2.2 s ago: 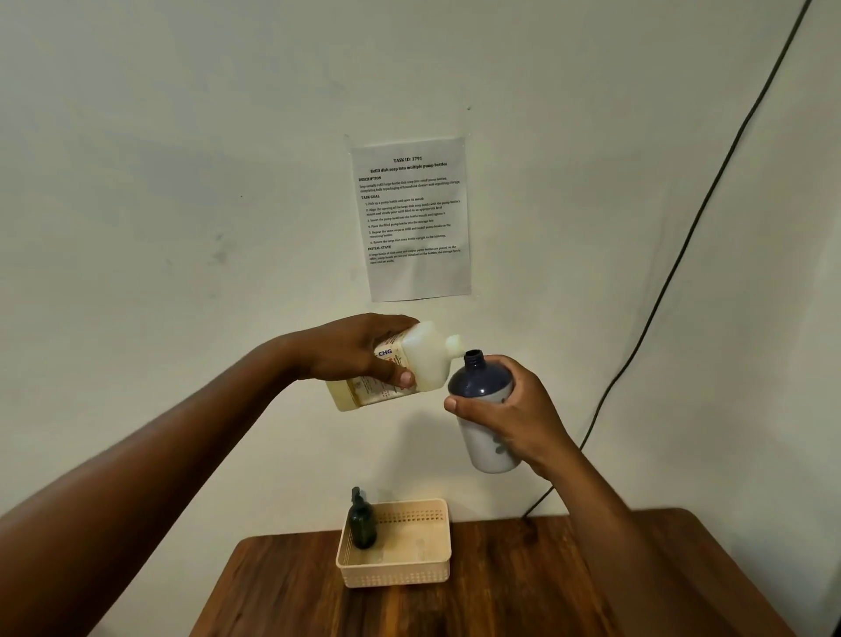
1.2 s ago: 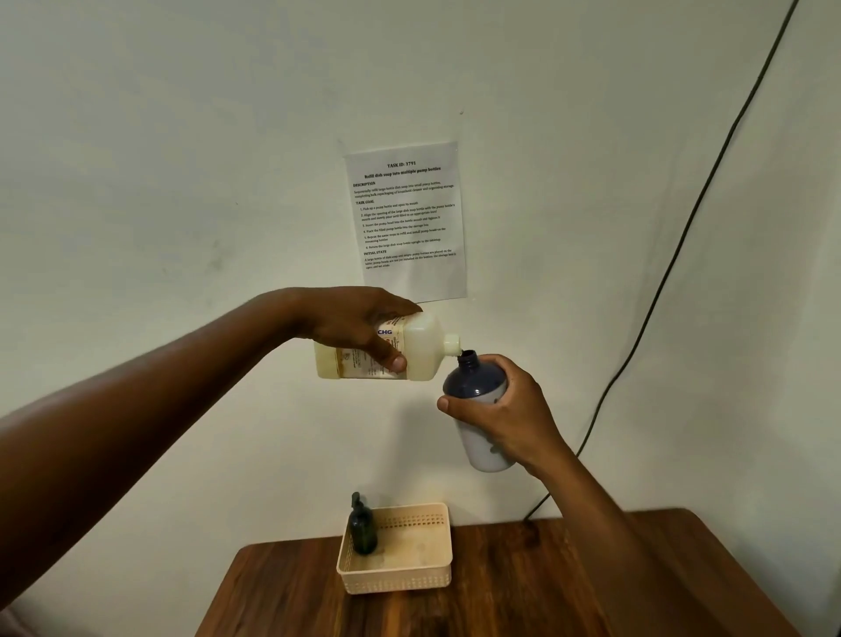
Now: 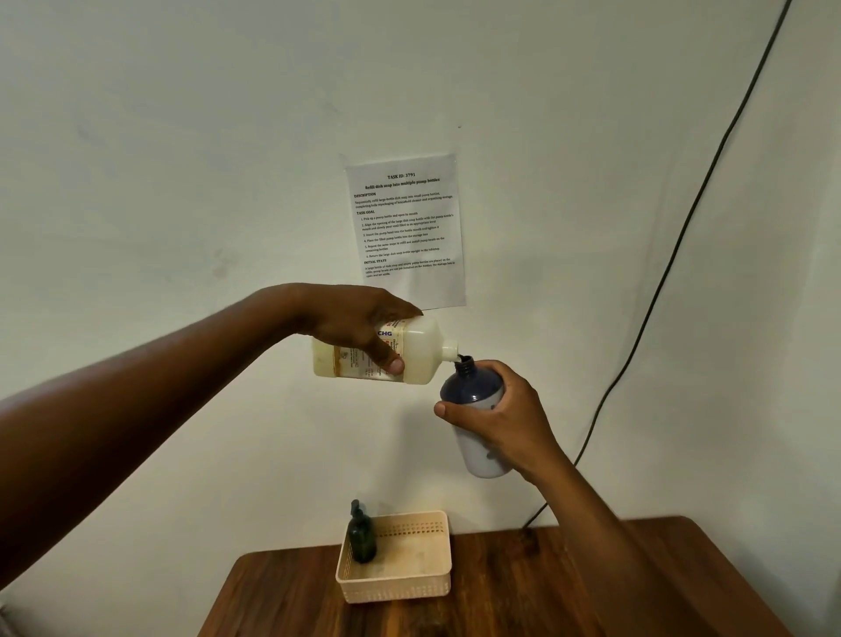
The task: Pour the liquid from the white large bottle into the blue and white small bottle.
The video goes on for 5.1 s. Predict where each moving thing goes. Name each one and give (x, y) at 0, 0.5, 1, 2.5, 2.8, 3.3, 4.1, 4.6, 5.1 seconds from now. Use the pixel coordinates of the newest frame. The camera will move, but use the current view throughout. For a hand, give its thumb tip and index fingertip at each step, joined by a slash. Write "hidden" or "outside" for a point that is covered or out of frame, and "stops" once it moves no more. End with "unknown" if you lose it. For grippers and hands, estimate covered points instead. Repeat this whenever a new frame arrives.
large white labelled bottle: (382, 349) (380, 346) (378, 345) (373, 345) (372, 345) (369, 346) (367, 345) (364, 344) (359, 345)
small blue and white bottle: (478, 419) (476, 416) (475, 417) (469, 420) (469, 422) (466, 425) (464, 427) (462, 430) (456, 431)
left hand: (403, 368)/(420, 339) (402, 365)/(420, 336) (400, 363)/(418, 335) (396, 362)/(415, 337) (397, 363)/(414, 337) (394, 366)/(413, 338) (392, 366)/(411, 340) stops
right hand: (440, 402)/(469, 368) (438, 401)/(467, 366) (436, 401)/(466, 365) (431, 406)/(460, 371) (430, 404)/(458, 371) (426, 409)/(456, 375) (425, 410)/(452, 375) (422, 413)/(450, 377) (418, 414)/(445, 380)

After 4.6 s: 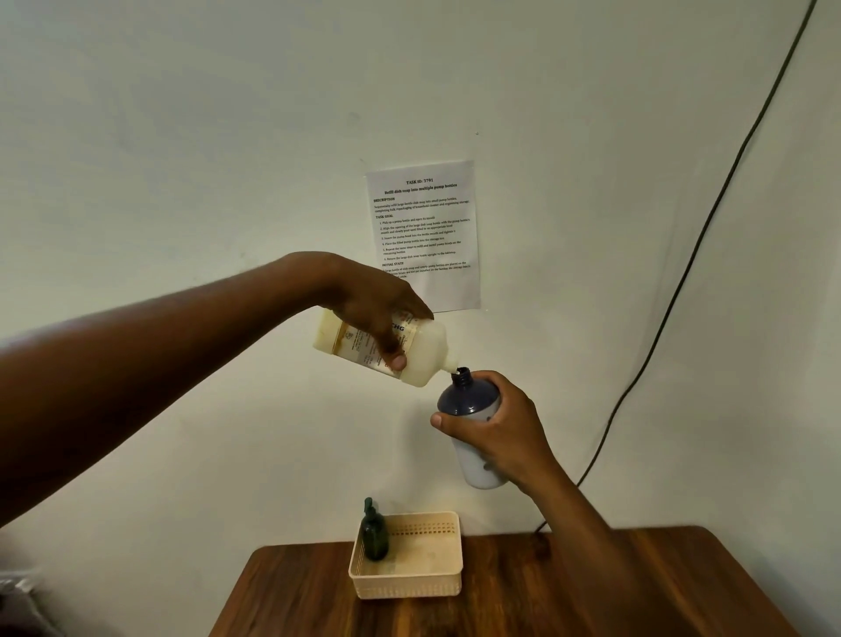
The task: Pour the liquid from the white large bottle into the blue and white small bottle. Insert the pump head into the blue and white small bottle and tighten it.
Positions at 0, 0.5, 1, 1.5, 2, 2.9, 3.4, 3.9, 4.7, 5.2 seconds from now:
large white labelled bottle: (384, 344) (379, 344) (374, 367) (370, 451) (353, 560) outside outside outside stops
small blue and white bottle: (476, 429) (470, 431) (468, 431) (465, 463) (434, 531) (407, 554) (432, 549) (516, 554) (588, 584) (524, 522)
small white pump head: hidden hidden hidden outside outside outside outside outside outside (454, 552)
left hand: (405, 367)/(425, 340) (403, 366)/(425, 336) (399, 381)/(411, 354) (388, 458)/(392, 409) (366, 586)/(366, 529) outside outside (462, 635)/(449, 584) outside (460, 543)/(450, 518)
right hand: (437, 411)/(465, 378) (433, 412)/(459, 380) (431, 413)/(460, 380) (427, 459)/(462, 410) (399, 538)/(435, 481) (379, 558)/(412, 510) (405, 551)/(437, 505) (487, 552)/(519, 509) (557, 583)/(584, 538) (494, 521)/(522, 479)

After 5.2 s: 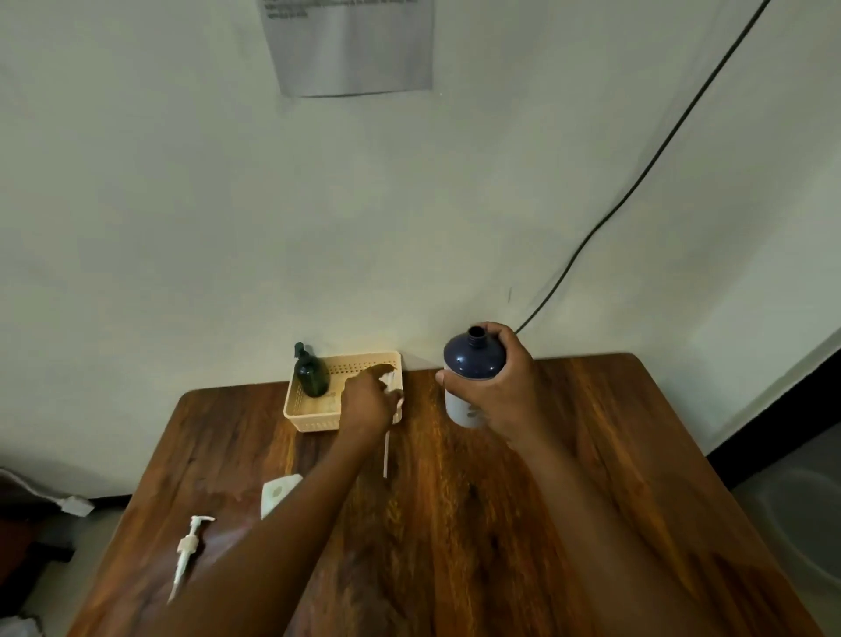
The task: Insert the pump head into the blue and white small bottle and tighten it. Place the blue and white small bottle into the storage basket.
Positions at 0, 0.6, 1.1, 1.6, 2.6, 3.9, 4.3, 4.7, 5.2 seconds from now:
small blue and white bottle: (472, 378) (371, 279) (336, 277) (337, 264) (344, 265) (351, 254) (343, 275) (349, 284) (336, 291)
small white pump head: (390, 401) (252, 76) outside (281, 26) (322, 155) (329, 126) (331, 158) (336, 198) (331, 240)
left hand: (399, 390)/(388, 365) (282, 74)/(254, 22) outside (318, 23)/outside (319, 166)/(331, 88) (351, 149)/(350, 126) (350, 175)/(341, 161) (284, 176)/(281, 142) (263, 265)/(228, 212)
right hand: (436, 379)/(473, 329) (316, 266)/(368, 205) (273, 259)/(327, 204) (269, 240)/(329, 181) (275, 230)/(333, 182) (276, 214)/(337, 154) (264, 237)/(333, 174) (285, 265)/(341, 201) (291, 287)/(335, 239)

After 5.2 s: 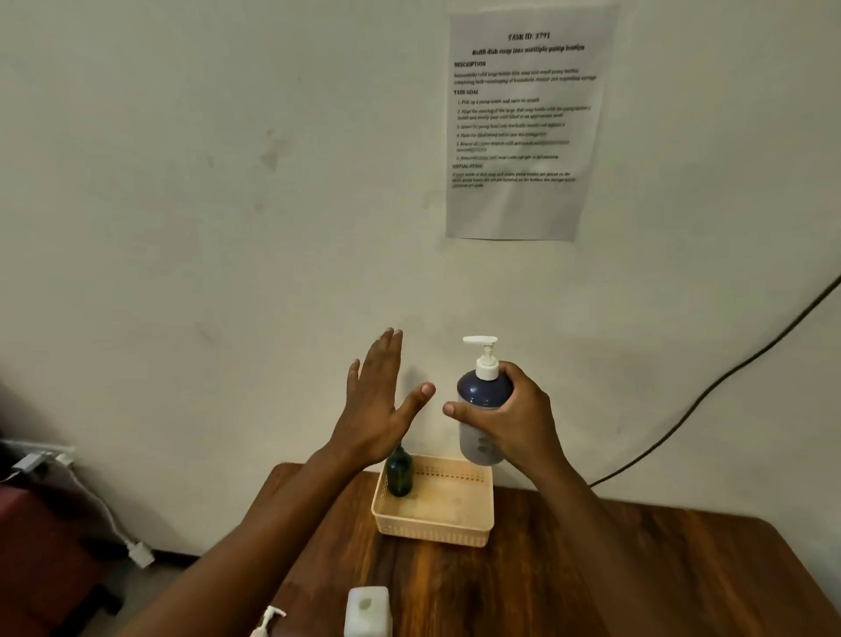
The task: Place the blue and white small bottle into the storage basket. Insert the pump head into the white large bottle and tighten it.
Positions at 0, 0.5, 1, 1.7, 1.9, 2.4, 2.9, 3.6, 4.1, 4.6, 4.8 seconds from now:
large white labelled bottle: (368, 615) (368, 615) (368, 615) (368, 615) (368, 615) (368, 615) (368, 615) (389, 608) (474, 570) (576, 489) (605, 459)
small blue and white bottle: (484, 412) (449, 426) (433, 457) (424, 474) (425, 472) (426, 479) stops
small white pump head: (488, 366) (450, 394) (438, 441) (426, 459) stops
white pump head with long tube: (261, 629) (261, 629) (261, 629) (261, 629) (261, 629) (261, 629) (261, 629) (264, 619) (388, 530) (515, 394) (559, 313)
left hand: (429, 381)/(399, 329) (407, 402)/(388, 362) (391, 433)/(375, 398) (388, 462)/(370, 431) (385, 465)/(368, 433) (358, 493)/(334, 464) (285, 556)/(263, 535) (274, 629)/(277, 625) (396, 532)/(397, 527) (527, 402)/(511, 392) (568, 322)/(548, 309)
right hand: (445, 403)/(486, 364) (418, 422)/(449, 388) (410, 463)/(436, 433) (406, 481)/(428, 450) (402, 482)/(430, 450) (382, 517)/(417, 466) outside/(371, 555) (373, 633)/(393, 569) (460, 581)/(479, 530) (556, 481)/(585, 435) (582, 445)/(613, 398)

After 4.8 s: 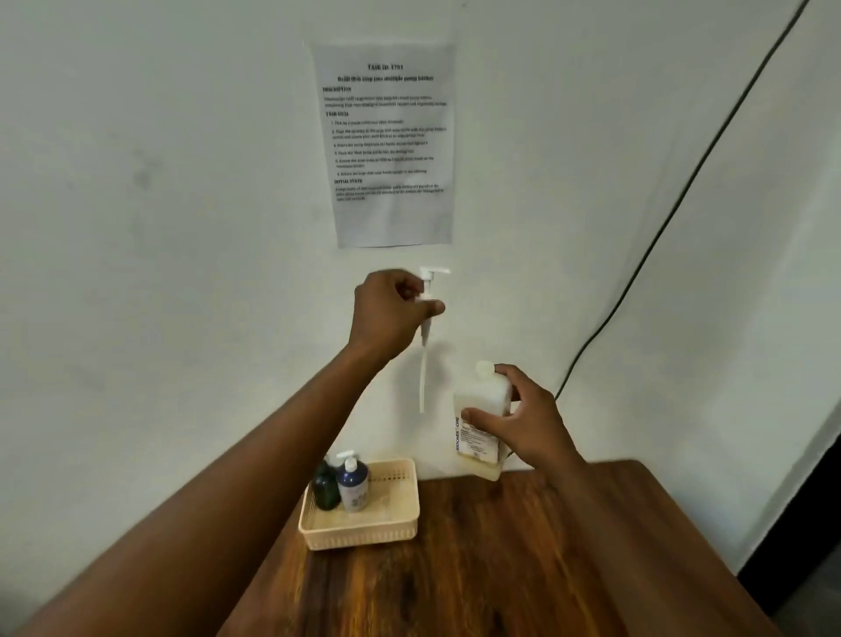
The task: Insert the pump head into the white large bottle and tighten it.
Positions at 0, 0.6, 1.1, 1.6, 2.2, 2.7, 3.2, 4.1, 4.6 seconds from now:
large white labelled bottle: (482, 420) (478, 385) (475, 373) (478, 357) (478, 354) (479, 356) (481, 347) stops
white pump head with long tube: (427, 302) (471, 148) (483, 209) (487, 268) (491, 268) (487, 264) (486, 255) (481, 252) (478, 251)
left hand: (440, 310)/(424, 301) (482, 166)/(453, 152) (493, 223)/(465, 212) (495, 282)/(476, 263) (484, 285)/(481, 265) (483, 275)/(489, 267) (490, 260)/(479, 258) (482, 256)/(487, 253) (484, 261)/(477, 256)
right hand: (462, 411)/(484, 369) (457, 381)/(483, 337) (452, 364)/(479, 316) (458, 339)/(482, 299) (458, 333)/(483, 297) (457, 330)/(484, 296) (457, 324)/(486, 283) (451, 314)/(483, 280) (450, 315)/(478, 275)

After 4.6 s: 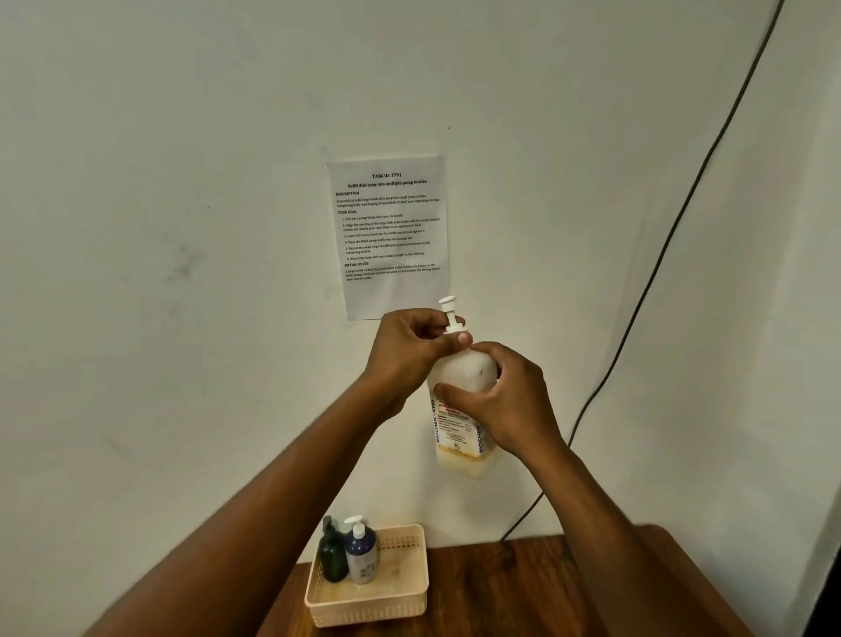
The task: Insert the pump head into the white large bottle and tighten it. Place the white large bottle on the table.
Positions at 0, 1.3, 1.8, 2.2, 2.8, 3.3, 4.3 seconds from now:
large white labelled bottle: (465, 411) (458, 410) (461, 412) (466, 403) (467, 408) (468, 409) (472, 460)
white pump head with long tube: (455, 332) (457, 326) (456, 328) (454, 320) (455, 325) (463, 333) (471, 427)
left hand: (466, 337)/(461, 332) (455, 328)/(470, 319) (454, 339)/(470, 322) (477, 323)/(448, 328) (475, 335)/(452, 343) (454, 331)/(448, 321) (439, 452)/(410, 406)
right hand: (438, 385)/(464, 348) (437, 381)/(456, 349) (436, 383)/(455, 345) (436, 376)/(461, 335) (439, 387)/(461, 346) (446, 389)/(465, 349) (462, 464)/(468, 430)

